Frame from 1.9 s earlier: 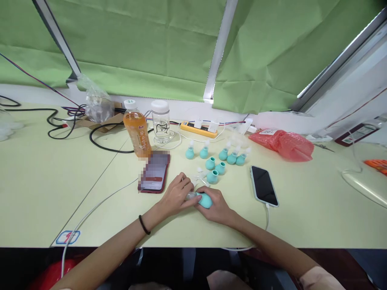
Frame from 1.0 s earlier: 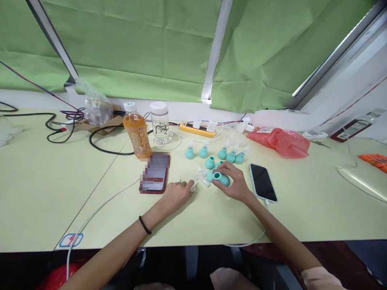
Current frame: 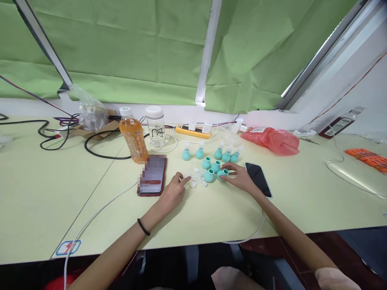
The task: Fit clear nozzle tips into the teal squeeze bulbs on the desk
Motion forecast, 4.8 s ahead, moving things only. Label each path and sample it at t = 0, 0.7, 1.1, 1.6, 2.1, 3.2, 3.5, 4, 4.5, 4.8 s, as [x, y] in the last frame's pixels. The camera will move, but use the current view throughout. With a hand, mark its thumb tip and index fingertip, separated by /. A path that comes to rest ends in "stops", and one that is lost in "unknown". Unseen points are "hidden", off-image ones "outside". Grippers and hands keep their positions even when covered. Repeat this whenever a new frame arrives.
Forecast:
teal squeeze bulb: [226, 157] [226, 157] [230, 152] [202, 200] [204, 200] [198, 193] [197, 197] [200, 189] [200, 192] [199, 193]
teal squeeze bulb: [235, 158] [233, 158] [243, 151] [206, 197] [212, 197] [209, 196] [212, 200] [212, 193] [212, 190] [212, 188]
clear nozzle tip: [230, 148] hidden hidden [191, 193] [194, 199] [190, 190] [189, 195] [189, 180] [195, 182] [197, 183]
clear nozzle tip: [240, 149] [239, 148] [248, 146] [201, 196] [208, 195] [205, 195] [208, 199] [208, 194] [208, 191] [208, 187]
left hand: [182, 187]/[191, 178] [182, 186]/[191, 179] [181, 178]/[184, 174] [194, 193]/[189, 196] [184, 177]/[183, 193] [194, 189]/[186, 197] [192, 189]/[185, 199] [186, 175]/[188, 180] [193, 187]/[193, 178] [192, 187]/[196, 181]
right hand: [221, 177]/[222, 169] [226, 151]/[234, 147] [236, 145]/[238, 147] [198, 204]/[205, 203] [199, 208]/[198, 201] [192, 200]/[194, 195] [192, 206]/[195, 204] [197, 195]/[197, 189] [196, 192]/[196, 178] [197, 189]/[195, 182]

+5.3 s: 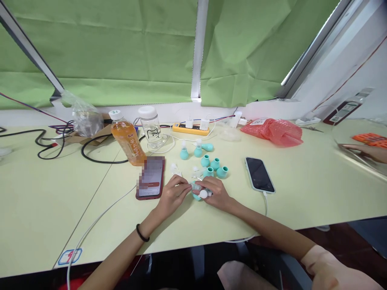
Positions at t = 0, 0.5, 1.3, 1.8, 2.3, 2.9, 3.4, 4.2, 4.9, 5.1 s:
teal squeeze bulb: [197, 195] [197, 194] [195, 192] [194, 191] [194, 190] [196, 185] [187, 161] [192, 168] stops
clear nozzle tip: [195, 187] [192, 184] [194, 188] [184, 184] hidden hidden hidden hidden hidden hidden
clear nozzle tip: [204, 194] [204, 194] [206, 197] [199, 195] [201, 194] [207, 188] [205, 190] [202, 185] [192, 191] [192, 182]
left hand: [190, 190]/[193, 189] [185, 181]/[188, 184] [191, 188]/[195, 185] [181, 186]/[186, 182] [183, 187]/[191, 179] [196, 194]/[193, 179] [189, 165]/[186, 160] [203, 182]/[198, 194] [189, 177]/[189, 169] [186, 173]/[192, 170]
right hand: [195, 193]/[195, 186] [197, 191]/[195, 185] [197, 195]/[193, 186] [193, 199]/[198, 194] [196, 197]/[194, 189] [197, 192]/[200, 191] [205, 195]/[206, 185] [201, 192]/[202, 191] [200, 198]/[197, 192] [199, 189]/[197, 182]

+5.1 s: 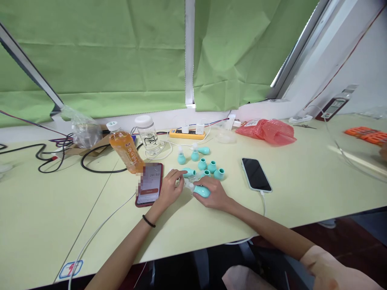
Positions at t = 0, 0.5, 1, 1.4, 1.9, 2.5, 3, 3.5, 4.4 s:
teal squeeze bulb: [203, 192] [205, 187] [205, 186] [205, 187] [210, 179] [202, 195] [206, 192] [221, 152] [219, 159]
clear nozzle tip: [190, 186] [194, 181] [194, 180] [195, 183] [199, 173] [189, 191] [181, 188] hidden hidden
left hand: [183, 177]/[189, 174] [193, 185]/[197, 179] [192, 184]/[196, 183] [191, 185]/[194, 186] [189, 182]/[191, 182] [193, 187]/[190, 194] [189, 180]/[181, 193] [193, 192]/[191, 187] [193, 187]/[184, 184]
right hand: [196, 192]/[194, 186] [199, 187]/[196, 181] [200, 185]/[198, 180] [201, 186]/[196, 181] [202, 181]/[202, 176] [193, 201]/[196, 193] [199, 200]/[201, 191] [219, 150]/[219, 148] [204, 146]/[204, 142]

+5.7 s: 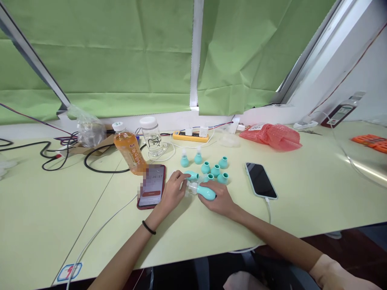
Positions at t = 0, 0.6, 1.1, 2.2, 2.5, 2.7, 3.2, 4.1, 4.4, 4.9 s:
teal squeeze bulb: [207, 193] [207, 193] [206, 193] [208, 192] [207, 194] [207, 194] [208, 193] [209, 193] [210, 191] [214, 184]
clear nozzle tip: [193, 188] [197, 186] [197, 185] [198, 185] [197, 186] [197, 186] [196, 187] [198, 184] [199, 184] [202, 178]
left hand: [186, 181]/[192, 175] [196, 187]/[199, 187] [195, 185]/[195, 190] [191, 187]/[196, 188] [190, 187]/[195, 190] [190, 188]/[192, 191] [193, 187]/[194, 190] [197, 188]/[200, 187] [197, 185]/[196, 186] [190, 184]/[194, 183]
right hand: [201, 195]/[200, 187] [203, 193]/[201, 186] [205, 194]/[200, 187] [206, 192]/[201, 186] [206, 192]/[201, 187] [206, 193]/[200, 188] [206, 192]/[201, 186] [206, 192]/[202, 186] [206, 191]/[203, 185] [207, 186]/[208, 178]

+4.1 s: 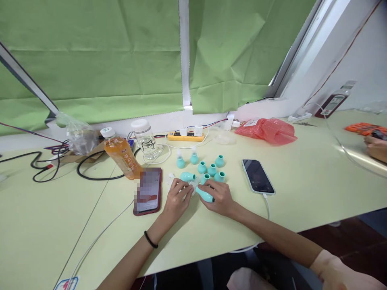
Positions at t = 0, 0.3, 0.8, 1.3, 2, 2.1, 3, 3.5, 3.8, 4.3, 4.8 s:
teal squeeze bulb: [205, 194] [206, 193] [210, 185] [202, 199] [217, 156] [215, 148] [212, 153] [209, 156] stops
teal squeeze bulb: [194, 159] [194, 159] [194, 159] [194, 159] [194, 159] [194, 159] [194, 148] [201, 201] [204, 205] [204, 201] [203, 201]
clear nozzle tip: [194, 186] [194, 185] [197, 179] [190, 196] [195, 198] [197, 197] hidden hidden hidden hidden hidden
clear nozzle tip: [194, 150] [194, 150] [194, 150] [194, 150] [194, 150] [194, 150] [198, 137] [191, 198] [192, 199] [198, 187] [197, 188]
left hand: [193, 190]/[196, 189] [192, 187]/[192, 188] [186, 186]/[190, 185] [194, 189]/[185, 204] [201, 201]/[194, 199] [200, 202]/[196, 196] [193, 192]/[192, 188] [195, 193]/[185, 204] [191, 189]/[182, 203] [187, 187]/[186, 180] [192, 192]/[197, 187]
right hand: [203, 193]/[198, 188] [203, 192]/[198, 186] [203, 187]/[203, 179] [196, 206]/[196, 201] [214, 164]/[213, 155] [211, 150]/[211, 144] [197, 142]/[197, 144] [191, 203]/[198, 207] [192, 207]/[193, 208] [200, 182]/[195, 190] [200, 184]/[196, 192]

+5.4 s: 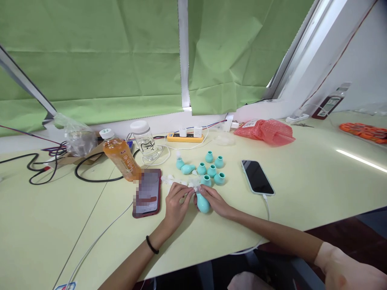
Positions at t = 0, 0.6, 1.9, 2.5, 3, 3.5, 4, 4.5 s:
teal squeeze bulb: [203, 203] [206, 197] [209, 211] [223, 156] [196, 158] stops
teal squeeze bulb: [180, 164] [180, 164] [180, 164] [180, 164] [180, 164] [179, 161] [202, 200] [202, 203]
clear nozzle tip: [197, 189] [205, 183] [188, 204] [197, 196] [197, 195] [196, 194] hidden hidden
clear nozzle tip: [178, 155] [178, 155] [178, 155] [178, 155] [178, 155] [177, 154] [188, 194] [195, 189]
left hand: [192, 192]/[195, 190] [188, 191]/[189, 193] [191, 189]/[187, 210] [197, 200]/[193, 193] [196, 201]/[195, 193] [197, 198]/[195, 193] [181, 188]/[184, 197] [180, 179]/[181, 184]
right hand: [201, 188]/[198, 197] [208, 185]/[204, 193] [200, 225]/[200, 216] [218, 157]/[215, 153] [193, 156]/[195, 154] [176, 159]/[178, 155] [199, 205]/[199, 203] [198, 198]/[198, 199]

